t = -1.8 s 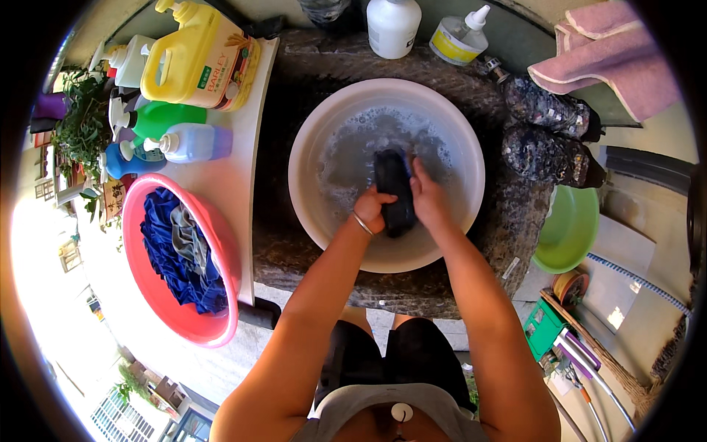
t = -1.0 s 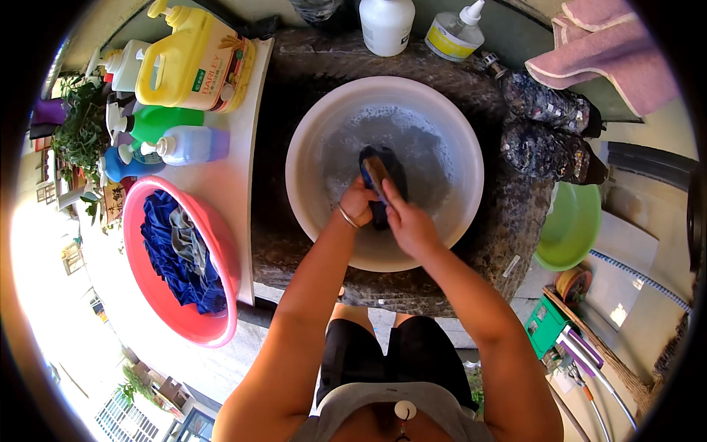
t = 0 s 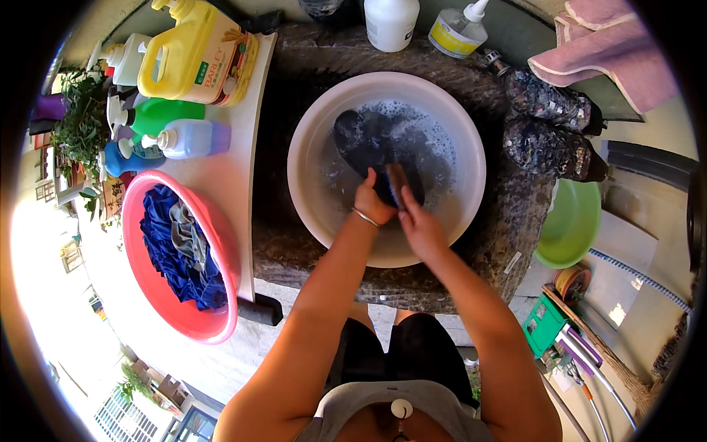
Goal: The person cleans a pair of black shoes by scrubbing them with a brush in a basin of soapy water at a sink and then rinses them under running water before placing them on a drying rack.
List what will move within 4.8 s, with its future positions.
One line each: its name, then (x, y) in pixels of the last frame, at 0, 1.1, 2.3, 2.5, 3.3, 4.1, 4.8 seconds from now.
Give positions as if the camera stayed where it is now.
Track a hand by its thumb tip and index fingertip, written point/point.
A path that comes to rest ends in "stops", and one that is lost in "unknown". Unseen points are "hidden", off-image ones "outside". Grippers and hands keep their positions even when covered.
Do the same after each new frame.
wooden scrub brush with blue bristles: (398, 188) (423, 167) (467, 226) (492, 252) (525, 264) (541, 278) (583, 137)
pair of black insoles: (370, 152) (368, 162) (389, 184) (401, 178) (423, 223) (514, 276) (510, 269)
left hand: (373, 167)/(396, 167) (366, 167)/(380, 166) (374, 189)/(371, 176) (377, 197)/(366, 192) (376, 222)/(381, 197) (481, 297)/(481, 283) (453, 276)/(454, 262)
right hand: (405, 204)/(409, 178) (421, 189)/(426, 172) (460, 250)/(470, 231) (483, 271)/(492, 257) (518, 279)/(518, 269) (527, 293)/(534, 282) (589, 171)/(601, 153)

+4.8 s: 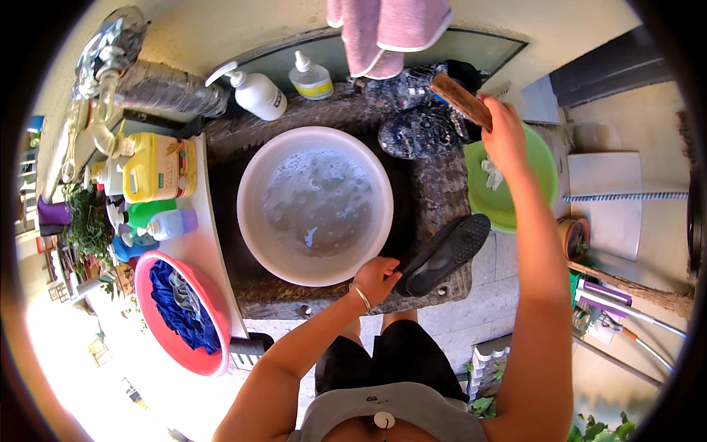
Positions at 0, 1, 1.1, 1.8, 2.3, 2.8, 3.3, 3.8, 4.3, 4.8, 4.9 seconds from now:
wooden scrub brush with blue bristles: (462, 102) (439, 113) (431, 131) (319, 193) (325, 179) (324, 190) (363, 180) (321, 230) hidden hidden hidden
black speckled shoe: (425, 130) (423, 154) (404, 181) (292, 217) (298, 215) (299, 204) (315, 207) (297, 207) (319, 196) (320, 197) (303, 213)
black speckled shoe: (409, 87) (396, 106) (379, 129) (308, 181) (341, 177) (346, 181) (341, 192) (312, 190) stops
left hand: (397, 275)/(396, 263) (336, 278)/(335, 271) (331, 279)/(329, 272) (313, 232)/(277, 216) (331, 231)/(309, 198) (334, 219)/(312, 196) (315, 231)/(298, 222) (301, 227)/(290, 220) (299, 201)/(320, 199) (301, 206)/(304, 198) (289, 216)/(300, 208)
right hand: (485, 128)/(487, 105) (456, 121)/(454, 110) (447, 145)/(439, 130) (325, 212)/(332, 194) (340, 192)/(336, 159) (333, 203)/(339, 195) (358, 200)/(367, 176) (341, 247)/(328, 223) (337, 210)/(338, 203) (327, 211)/(325, 207) (322, 227)/(319, 219)

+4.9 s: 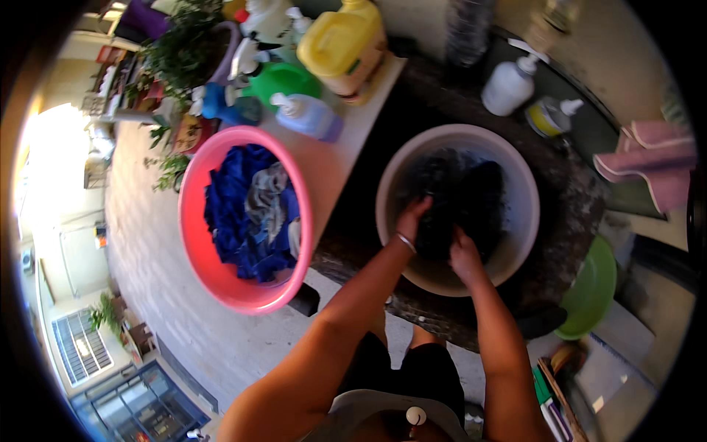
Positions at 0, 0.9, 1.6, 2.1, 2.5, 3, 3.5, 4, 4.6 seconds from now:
wooden scrub brush with blue bristles: hidden hidden (485, 264) (482, 284) (473, 285) (475, 286) (491, 212) (492, 208) (469, 195)
black speckled shoe: (437, 204) (446, 216) (442, 189) (445, 187) (417, 196) (445, 191) (429, 199) (440, 189) (432, 190)
left hand: (433, 200)/(444, 200) (439, 211)/(440, 204) (446, 223)/(445, 189) (443, 221)/(439, 185) (431, 220)/(432, 193) (437, 225)/(434, 181) (425, 211)/(414, 186) (439, 229)/(450, 217) (433, 226)/(421, 221)
right hand: (449, 232)/(447, 221) (444, 226)/(443, 223) (473, 292)/(496, 273) (466, 307)/(493, 291) (463, 313)/(486, 299) (462, 312)/(484, 300) (481, 247)/(498, 239) (477, 232)/(483, 227) (470, 229)/(492, 210)

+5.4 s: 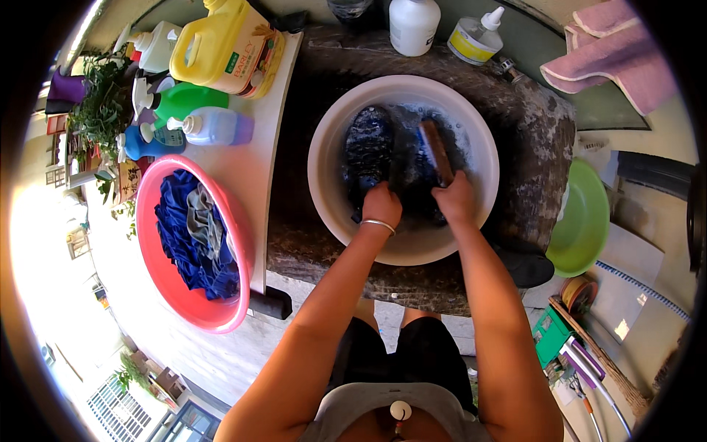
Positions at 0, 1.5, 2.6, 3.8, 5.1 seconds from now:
wooden scrub brush with blue bristles: (436, 152) hidden (483, 219) (490, 244) (410, 172)
black speckled shoe: (369, 157) (380, 162) (380, 162) (378, 152) (377, 175)
black speckled shoe: (424, 166) (465, 171) (449, 152) (500, 190) (500, 190)
left hand: (394, 190)/(389, 183) (414, 176)/(428, 179) (425, 189)/(404, 155) (425, 201)/(399, 169) (374, 186)/(371, 163)
right hand: (439, 189)/(452, 176) (436, 189)/(436, 181) (486, 255)/(496, 237) (475, 277)/(485, 264) (419, 212)/(426, 185)

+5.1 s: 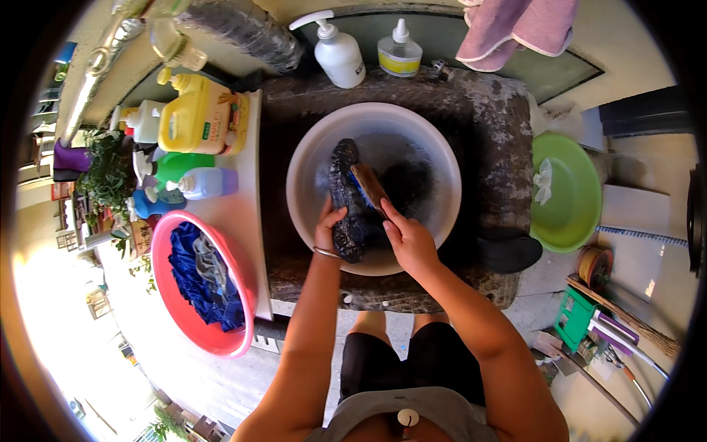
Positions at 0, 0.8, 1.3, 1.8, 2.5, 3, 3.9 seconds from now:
wooden scrub brush with blue bristles: (371, 190) (516, 121) (515, 129) stops
black speckled shoe: (348, 199) (358, 167) (353, 165) (352, 195) (315, 205) (313, 225) (267, 250)
black speckled shoe: (404, 193) (404, 193) (392, 201) (393, 193) (357, 176) (355, 215) (291, 240)
pale pink plastic basin: (373, 189) (373, 189) (373, 189) (373, 189) (373, 189) (373, 189) (350, 197)
left hand: (346, 210)/(343, 190) (355, 195)/(339, 159) (356, 201)/(325, 167) (357, 206)/(346, 197) (300, 233)/(325, 202) (306, 259)/(327, 219) (262, 284)/(279, 242)
right hand: (387, 223)/(388, 198) (523, 150)/(530, 136) (380, 205)/(400, 213) (398, 193)/(406, 189) (357, 212)/(362, 196) (396, 200)/(404, 183) (398, 210)/(404, 204)

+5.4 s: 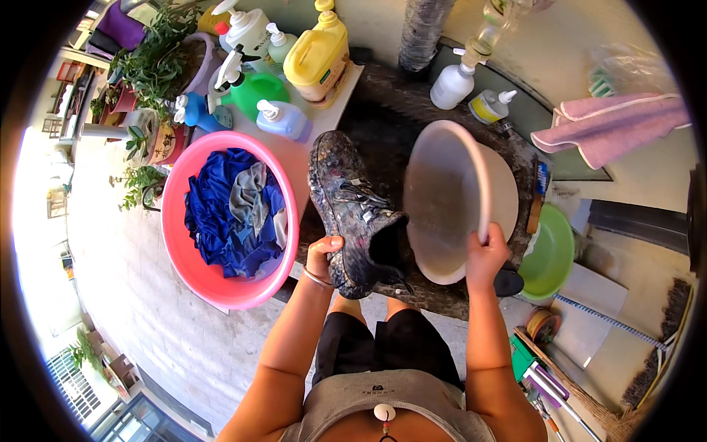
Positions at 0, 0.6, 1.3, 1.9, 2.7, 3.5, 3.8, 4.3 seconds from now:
pair of black insoles: (508, 283) (508, 283) (508, 283) (508, 283) (496, 271) (436, 171) stops
black speckled shoe: (351, 213) (366, 222) (413, 194) (421, 191) (408, 191) (391, 176) stops
black speckled shoe: hidden hidden (429, 213) (445, 186) (415, 195) stops
pale pink plastic basin: (458, 203) (491, 194) (407, 182) stops
left hand: (333, 243)/(361, 225) (346, 245)/(370, 227) (370, 207)/(398, 198) (384, 196)/(399, 196) (373, 195)/(368, 186) (377, 218)/(369, 201) (379, 211)/(375, 200) (368, 154)/(369, 146)
right hand: (477, 233)/(482, 240) (510, 262)/(512, 269) (467, 218)/(477, 211) (445, 213)/(452, 197) (504, 284)/(512, 273) (531, 124)/(555, 89) (477, 21)/outside (528, 45)/outside

